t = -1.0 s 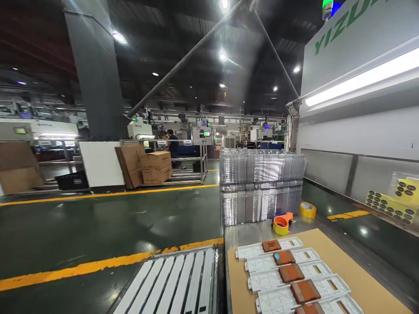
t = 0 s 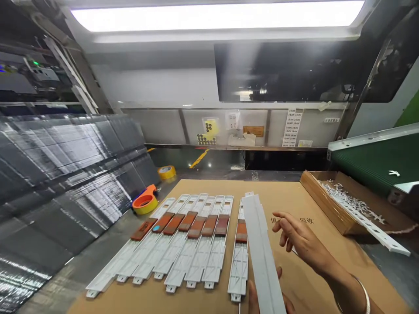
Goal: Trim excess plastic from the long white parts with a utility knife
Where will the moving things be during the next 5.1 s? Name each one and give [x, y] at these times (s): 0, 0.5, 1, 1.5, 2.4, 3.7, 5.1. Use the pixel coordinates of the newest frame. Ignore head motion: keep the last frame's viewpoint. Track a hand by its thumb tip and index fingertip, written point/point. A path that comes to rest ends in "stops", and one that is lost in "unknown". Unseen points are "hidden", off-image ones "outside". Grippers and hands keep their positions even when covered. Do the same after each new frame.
stacked long white plastic parts: [264, 260] [270, 279] [280, 283] [290, 290] [285, 290] [243, 253] [243, 245]
silver utility knife: hidden [313, 263] [313, 263] [313, 263] [313, 263] [315, 305] hidden
left hand: [249, 279]/[284, 269] [255, 269]/[282, 266] [266, 282]/[305, 305] [275, 302]/outside [274, 288]/outside [236, 240]/[248, 228] [235, 236]/[250, 226]
right hand: [282, 219]/[271, 216] [312, 270]/[307, 265] [294, 263]/[287, 255] [290, 257]/[291, 274] [299, 275]/[286, 268] [315, 304]/[306, 295] outside

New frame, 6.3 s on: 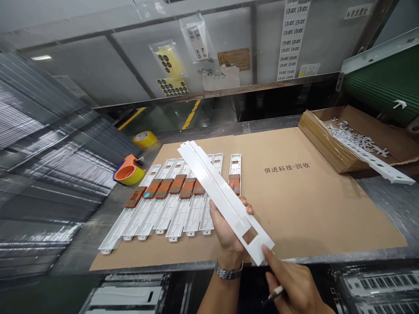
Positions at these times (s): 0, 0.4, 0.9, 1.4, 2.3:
silver utility knife: [276, 293] [269, 310] [271, 303] [273, 297] [305, 211]
right hand: [272, 276]/[264, 248] [267, 292]/[254, 269] [270, 289]/[256, 269] [276, 279]/[266, 252] [301, 210]/[295, 200]

